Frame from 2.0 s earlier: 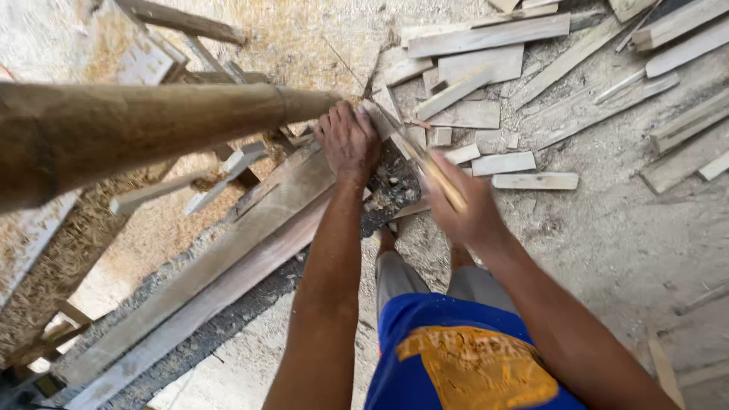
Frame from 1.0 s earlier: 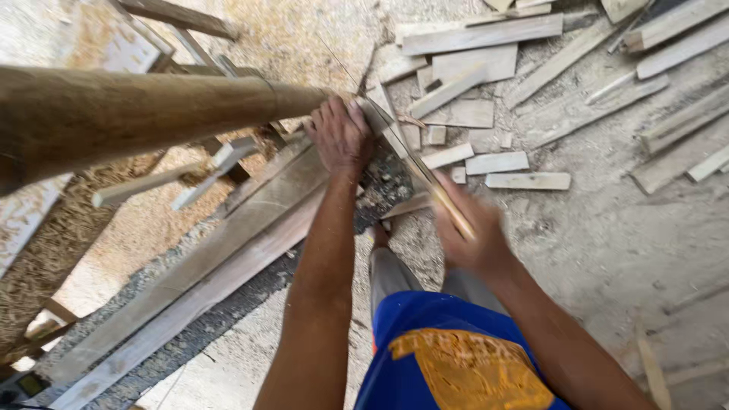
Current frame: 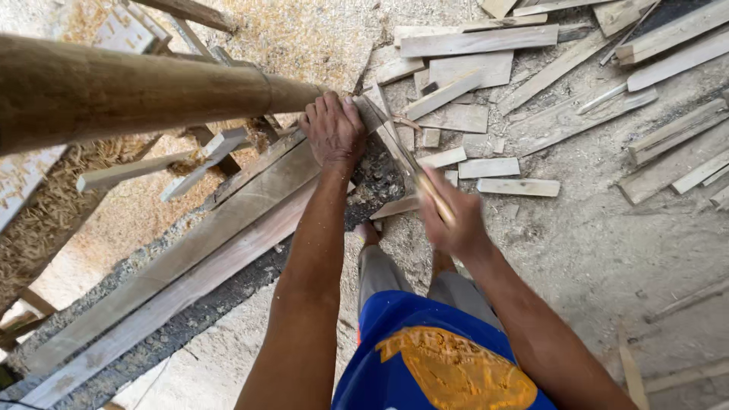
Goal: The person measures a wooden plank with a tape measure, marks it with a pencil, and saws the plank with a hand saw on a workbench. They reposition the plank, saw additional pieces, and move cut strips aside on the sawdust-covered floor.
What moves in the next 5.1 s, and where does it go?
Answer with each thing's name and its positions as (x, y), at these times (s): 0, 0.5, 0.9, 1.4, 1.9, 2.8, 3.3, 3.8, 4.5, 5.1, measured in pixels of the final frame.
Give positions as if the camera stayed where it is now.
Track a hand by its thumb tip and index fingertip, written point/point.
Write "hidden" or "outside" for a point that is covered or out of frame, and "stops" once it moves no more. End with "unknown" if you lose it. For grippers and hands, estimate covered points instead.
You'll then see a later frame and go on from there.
hand saw with wooden handle: (399, 142) (386, 128) (413, 169) (392, 71) (398, 159) outside outside outside outside outside
shorter wooden plank: (196, 243) (201, 241) (199, 239) (201, 244) (200, 288) (309, 388) outside outside outside outside
left hand: (350, 103)/(340, 103) (348, 100)/(337, 99) (351, 104)/(338, 101) (357, 99)/(343, 86) (168, 252)/(156, 312) outside outside outside outside outside
right hand: (426, 198)/(426, 169) (408, 171)/(409, 142) (451, 227)/(450, 199) (357, 102)/(361, 96) (390, 188)/(414, 176) outside/(334, 404) outside outside outside outside

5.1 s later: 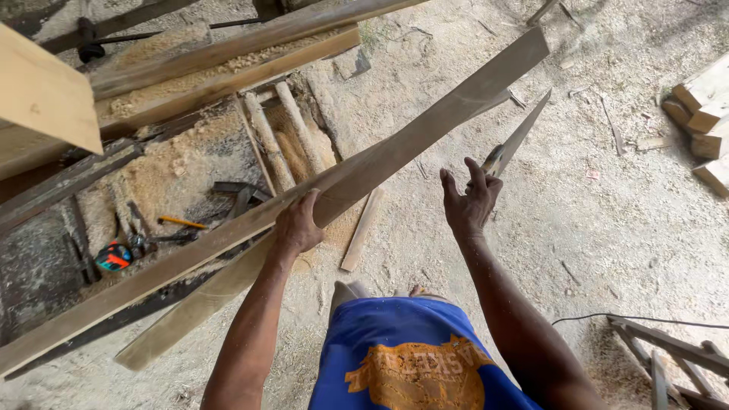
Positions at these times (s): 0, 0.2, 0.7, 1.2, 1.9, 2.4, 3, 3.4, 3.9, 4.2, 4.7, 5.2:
hand saw with wooden handle: (515, 139) (520, 110) (480, 38) (393, 61) (234, 173) (190, 171) (106, 253) (6, 292) outside outside (21, 250) (21, 250)
shorter wooden plank: (342, 196) (339, 189) (288, 212) (279, 218) (179, 288) (126, 317) (89, 326) (77, 334) (64, 328) (37, 340) (61, 330) (44, 338)
left hand: (317, 229)/(314, 187) (321, 219)/(317, 179) (324, 206)/(329, 174) (321, 209)/(324, 178) (219, 285)/(220, 253) (146, 313)/(149, 289) (85, 346)/(96, 307) (73, 354)/(68, 317) (71, 344)/(68, 310) (51, 350)/(48, 320) outside outside
right hand: (442, 173)/(466, 159) (454, 150)/(472, 139) (425, 153)/(438, 115) (414, 138)/(411, 127) (284, 246)/(278, 224) (232, 239)/(233, 223) (159, 315)/(150, 308) (79, 355)/(64, 357) (58, 315)/(57, 293) (60, 339)/(55, 298) (81, 321)/(64, 298) (88, 327)/(76, 310)

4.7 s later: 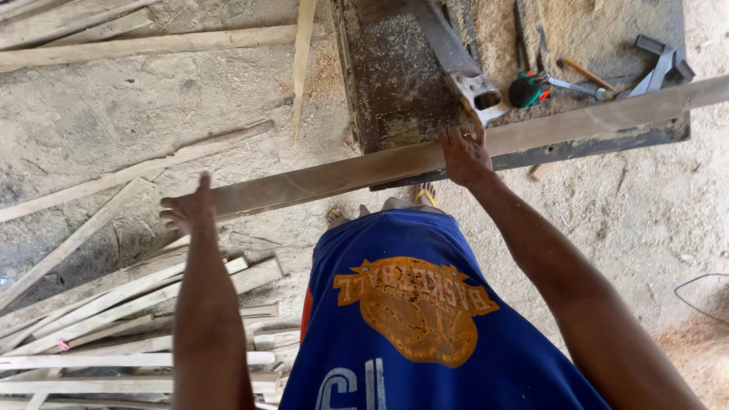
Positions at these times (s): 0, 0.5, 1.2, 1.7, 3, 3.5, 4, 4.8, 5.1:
hand saw with wooden handle: (447, 48) (447, 48) (447, 48) (447, 48) (447, 48) (447, 48) (447, 48) (441, 32) (414, 37)
shorter wooden plank: (433, 155) (426, 159) (431, 157) (439, 155) (397, 165) (408, 163) (438, 155) (454, 155) (451, 157)
left hand: (208, 173)/(151, 202) (208, 193)/(171, 210) (211, 191)/(172, 199) (268, 164)/(240, 157) (219, 216)/(214, 191) (250, 217)/(238, 184) (404, 178)/(405, 146) (530, 149)/(524, 120) (540, 143)/(532, 118)
right hand: (453, 152)/(440, 121) (458, 160)/(444, 138) (462, 161)/(448, 138) (408, 182)/(399, 145) (307, 205)/(287, 174) (312, 205)/(295, 175) (452, 159)/(439, 136) (496, 110)/(488, 95) (456, 129)/(452, 118)

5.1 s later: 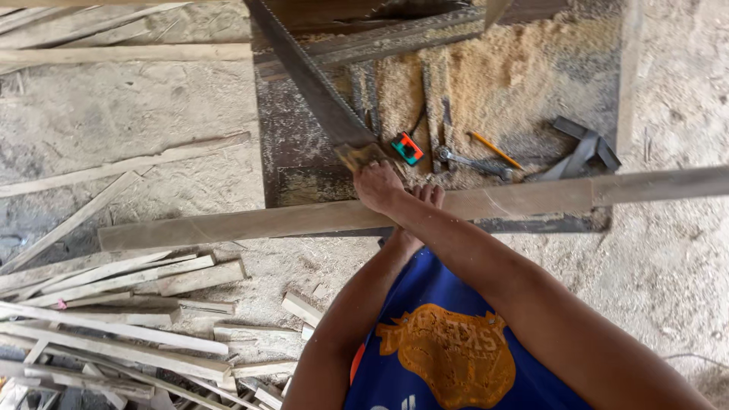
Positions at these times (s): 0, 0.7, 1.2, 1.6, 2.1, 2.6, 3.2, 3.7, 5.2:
hand saw with wooden handle: (319, 97) (475, 128) outside outside outside outside (716, 215) (722, 210) outside
shorter wooden plank: (353, 214) (381, 221) (407, 225) (417, 228) (479, 230) (503, 237) (498, 234) (501, 238) (493, 181)
longer wooden plank: (490, 203) (482, 192) (554, 178) (565, 188) (630, 200) (645, 204) (647, 204) (657, 211) (642, 218)
left hand: (446, 212)/(439, 186) (532, 209)/(535, 170) (507, 203)/(525, 155) (514, 204)/(539, 165) (583, 206)/(600, 183) (584, 212)/(604, 187) (582, 206)/(604, 183) (587, 212)/(610, 183) (560, 146)/(580, 109)
right hand: (363, 187)/(364, 173) (523, 196)/(534, 190) (693, 224)/(704, 228) (692, 237)/(701, 235) (720, 265)/(722, 270) (706, 291)/(689, 292) (702, 288)/(669, 293) (703, 300)/(670, 307) (705, 263)/(699, 245)

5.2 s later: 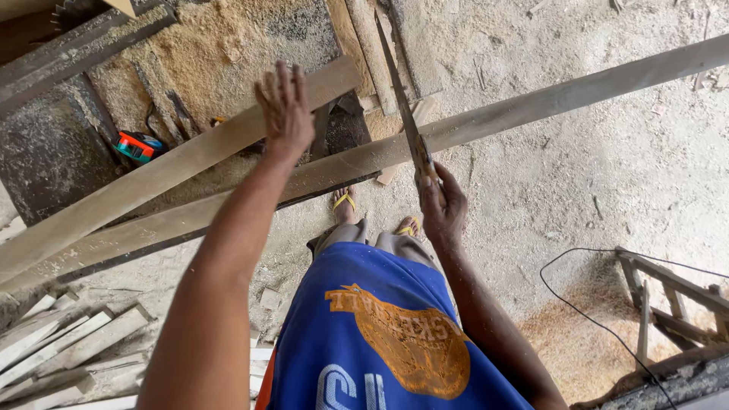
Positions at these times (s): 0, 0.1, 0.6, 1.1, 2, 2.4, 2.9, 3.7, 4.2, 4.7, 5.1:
hand saw with wooden handle: (404, 112) (404, 119) (402, 127) (402, 128) (402, 132) (416, 168) (413, 164) (420, 178) (427, 181) (428, 185) (420, 164)
shorter wooden plank: (177, 166) (242, 155) stops
longer wooden plank: (376, 155) (376, 155) (395, 150) (397, 151) (396, 147) (395, 149) (393, 150) (397, 147) stops
left hand: (313, 106)/(300, 67) (360, 120)/(349, 99) (397, 136)/(382, 137) (396, 139)/(385, 143) (395, 134)/(383, 140) (394, 131)/(380, 146) (393, 131)/(380, 147) (393, 131)/(378, 148) (393, 135)/(378, 148) stops
right hand: (428, 180)/(432, 164) (426, 183)/(431, 166) (429, 205)/(433, 185) (432, 207)/(434, 188) (418, 214)/(431, 182) (449, 251)/(452, 225) (442, 234)/(444, 211) (450, 244)/(452, 221) (458, 247)/(460, 223) (465, 255)/(465, 231) (453, 231)/(453, 209)

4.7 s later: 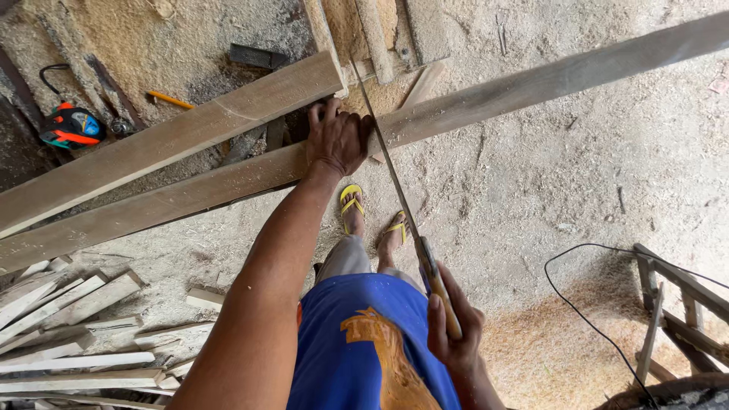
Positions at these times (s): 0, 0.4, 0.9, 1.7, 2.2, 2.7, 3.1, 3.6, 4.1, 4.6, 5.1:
hand saw with wooden handle: (399, 191) (390, 165) (393, 176) (359, 79) (357, 77) (357, 74) (360, 89) (355, 71) (351, 64) (363, 86) (369, 112)
right hand: (434, 284)/(438, 252) (422, 253)/(426, 224) (423, 258)/(428, 230) (384, 159)/(390, 135) (380, 161)/(387, 138) (386, 169)/(392, 145) (392, 182)/(398, 158) (383, 171)/(389, 148) (379, 161)/(381, 141) (383, 167)/(388, 144) (390, 187)/(394, 163)

